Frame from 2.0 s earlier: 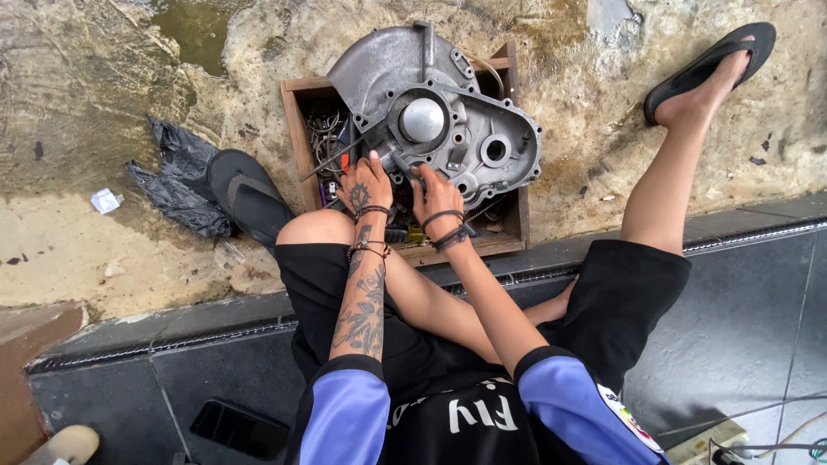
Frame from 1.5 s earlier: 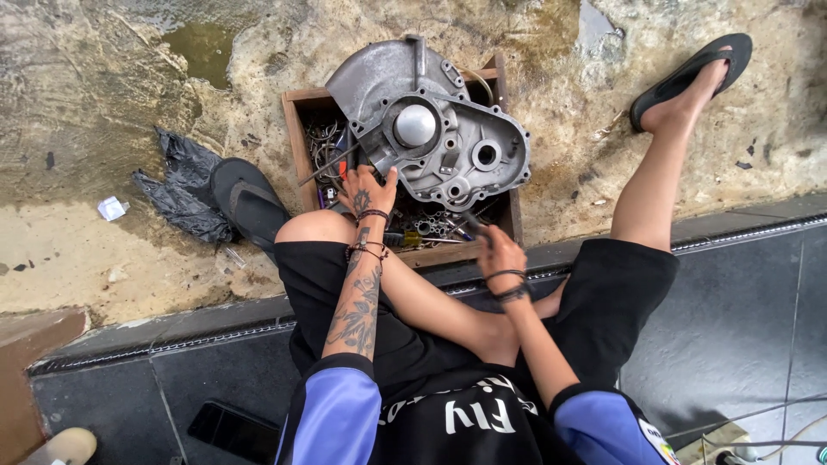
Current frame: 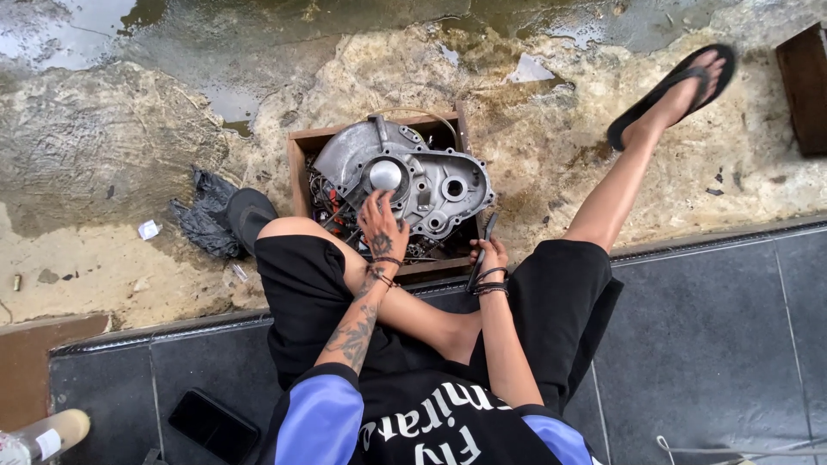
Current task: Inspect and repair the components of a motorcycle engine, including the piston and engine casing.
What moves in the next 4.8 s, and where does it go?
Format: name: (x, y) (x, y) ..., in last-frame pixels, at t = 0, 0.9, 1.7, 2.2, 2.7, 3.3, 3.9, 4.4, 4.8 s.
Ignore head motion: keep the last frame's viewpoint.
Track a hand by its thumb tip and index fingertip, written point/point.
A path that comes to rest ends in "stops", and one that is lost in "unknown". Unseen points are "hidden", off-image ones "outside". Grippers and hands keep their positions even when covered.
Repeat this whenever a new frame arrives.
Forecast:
silver metal piston: (384, 177) (389, 183) (413, 240) (426, 248) (425, 252) (417, 245) (376, 269) (434, 284) (428, 296)
black-handled brush: (482, 251) (474, 248) (433, 243) (453, 254) (451, 251) (444, 245) (468, 259) (462, 254) (454, 276)
left hand: (402, 221)/(396, 195) (393, 200)/(386, 169) (405, 217)/(399, 217) (437, 219)/(421, 225) (423, 220)/(425, 227) (404, 223)/(401, 222) (406, 283)/(380, 228) (446, 282)/(432, 246) (446, 293)/(433, 262)
right hand: (481, 237)/(489, 235) (470, 240)/(478, 237) (442, 249)/(436, 240) (447, 248)/(450, 250) (444, 245)/(448, 247) (452, 250)/(450, 247) (477, 269)/(477, 239) (472, 274)/(467, 257) (464, 291)/(458, 271)

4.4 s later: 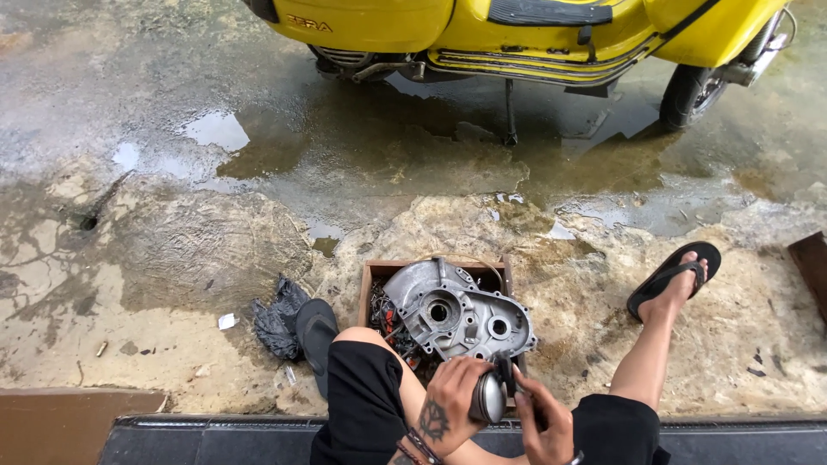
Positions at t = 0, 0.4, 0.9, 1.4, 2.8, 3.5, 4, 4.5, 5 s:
silver metal piston: (487, 398) (482, 408) (441, 388) (430, 400) (469, 374) (469, 341) (480, 342) (465, 359) (473, 383)
black-handled brush: (509, 378) (501, 398) (462, 401) (459, 383) (486, 397) (506, 335) (522, 372) (513, 405) (523, 410)
left hand: (495, 401)/(486, 365) (495, 410)/(486, 379) (458, 399)/(443, 361) (441, 400)/(426, 372) (491, 384)/(470, 344) (492, 355)/(465, 311) (509, 353)/(480, 311) (506, 372)/(467, 321) (507, 409)/(471, 333)
right hand: (517, 398)/(514, 381) (509, 414)/(504, 393) (478, 422)/(473, 402) (466, 402)/(459, 387) (499, 407)/(484, 385) (523, 357)/(504, 343) (534, 381)/(514, 366) (529, 408)/(496, 396) (541, 423)/(488, 408)

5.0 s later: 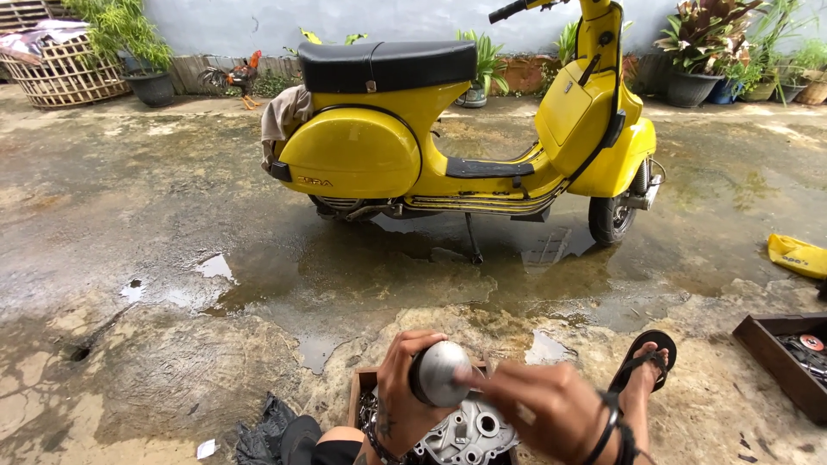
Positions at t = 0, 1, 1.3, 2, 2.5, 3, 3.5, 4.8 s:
silver metal piston: (442, 373) (446, 366) (447, 372) (440, 357) (440, 366) (449, 383) (451, 399) (469, 413)
black-handled brush: (476, 380) (475, 353) (472, 353) (458, 373) (472, 380) (490, 383) (482, 422) (524, 407)
left hand: (466, 385)/(439, 340) (470, 367)/(443, 334) (472, 372)/(445, 338) (461, 367)/(436, 327) (461, 366)/(441, 336) (471, 391)/(445, 354) (478, 417)/(452, 371) (464, 412)/(468, 387)
right hand: (491, 394)/(451, 375) (491, 367)/(466, 348) (488, 369)/(465, 346) (481, 376)/(457, 360) (485, 384)/(460, 367) (502, 402)/(479, 383) (505, 430)/(489, 413) (500, 455)/(508, 421)

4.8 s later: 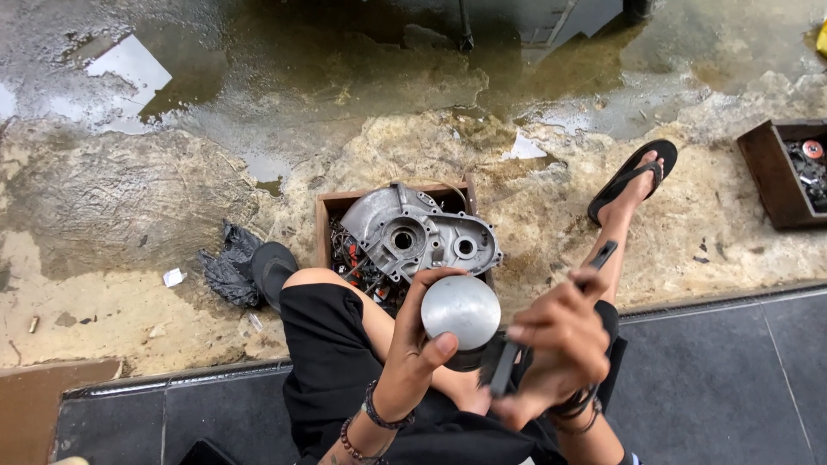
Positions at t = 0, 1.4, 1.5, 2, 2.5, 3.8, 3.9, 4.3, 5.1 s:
silver metal piston: (460, 320) (458, 319) (458, 320) (450, 338) (436, 347) (450, 293) (461, 306) (453, 313) (453, 301)
black-handled brush: (543, 323) (563, 300) (557, 327) (551, 323) (539, 267) (482, 342) (512, 323) (517, 313) (481, 349)
left hand: (456, 331)/(458, 276) (456, 345)/(450, 280) (457, 346)/(450, 280) (418, 339)/(452, 272) (394, 333)/(436, 279) (450, 313)/(441, 258) (458, 326)/(450, 268) (449, 329)/(442, 272) (447, 317)/(438, 265)
right hand: (506, 400)/(514, 332) (501, 386)/(518, 321) (491, 393)/(512, 333) (491, 398)/(507, 327) (508, 293)/(514, 284) (484, 343)/(487, 334) (508, 328)/(508, 322) (509, 317)/(516, 314) (480, 348)/(494, 350)

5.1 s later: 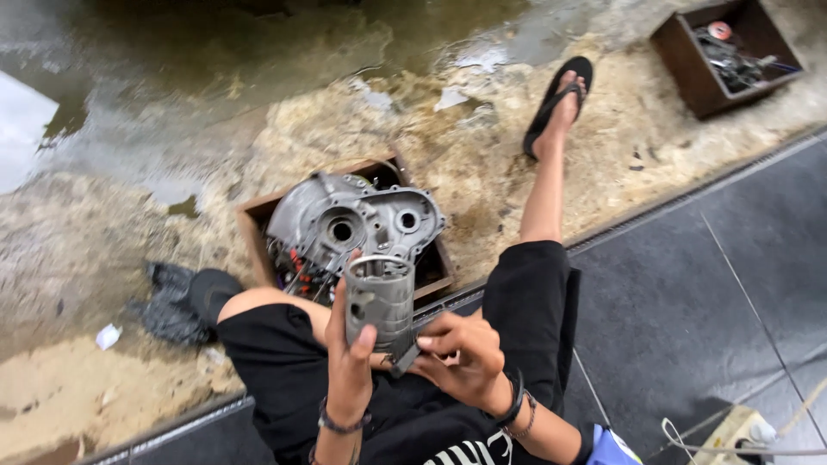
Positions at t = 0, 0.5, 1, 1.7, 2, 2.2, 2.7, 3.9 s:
silver metal piston: (380, 304) (381, 306) (383, 306) (372, 306) (379, 310) (368, 314) (365, 314) (374, 328)
black-handled brush: (419, 347) (434, 317) (431, 332) (422, 339) (423, 343) (427, 332) (428, 333) (415, 358)
left hand: (375, 325)/(358, 267) (375, 322)/(362, 269) (369, 325)/(353, 272) (361, 330)/(344, 275) (368, 326)/(351, 275) (359, 329)/(345, 280) (353, 334)/(340, 280) (339, 333)/(355, 286)
right hand: (417, 348)/(434, 343) (435, 319)/(447, 326) (425, 336)/(439, 330) (414, 346)/(423, 338) (410, 351)/(416, 337) (414, 334)/(426, 331) (413, 337)/(425, 331) (409, 362)/(419, 347)

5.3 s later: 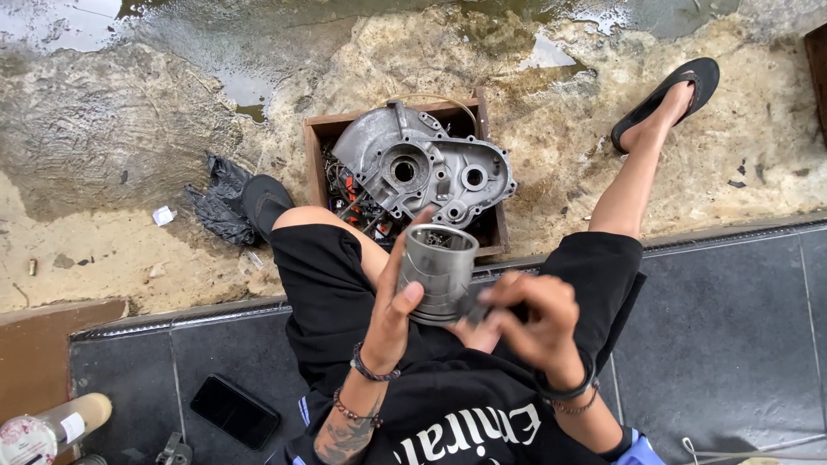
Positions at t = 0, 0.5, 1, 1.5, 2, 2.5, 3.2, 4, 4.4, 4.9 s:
silver metal piston: (437, 273) (437, 286) (391, 286) (319, 329) (331, 330) (330, 328) (351, 305) (333, 168) (336, 159) (351, 173)
black-handled brush: (490, 307) (496, 299) (441, 310) (404, 293) (411, 331) (427, 314) (435, 314) (477, 244) (476, 246) (509, 238)
left hand: (425, 285)/(431, 215) (435, 305)/(426, 224) (390, 322)/(387, 247) (297, 367)/(328, 275) (306, 370)/(333, 274) (307, 373)/(332, 274) (337, 338)/(354, 264) (362, 171)/(318, 159) (354, 161)/(320, 155) (370, 183)/(346, 183)
right hand: (479, 314)/(486, 301) (484, 310)/(490, 293) (431, 360)/(436, 306) (357, 361)/(387, 318) (371, 407)/(395, 342) (380, 374)/(399, 331) (395, 399)/(415, 328) (477, 259)/(485, 232) (476, 263)/(484, 240) (492, 246)/(507, 237)

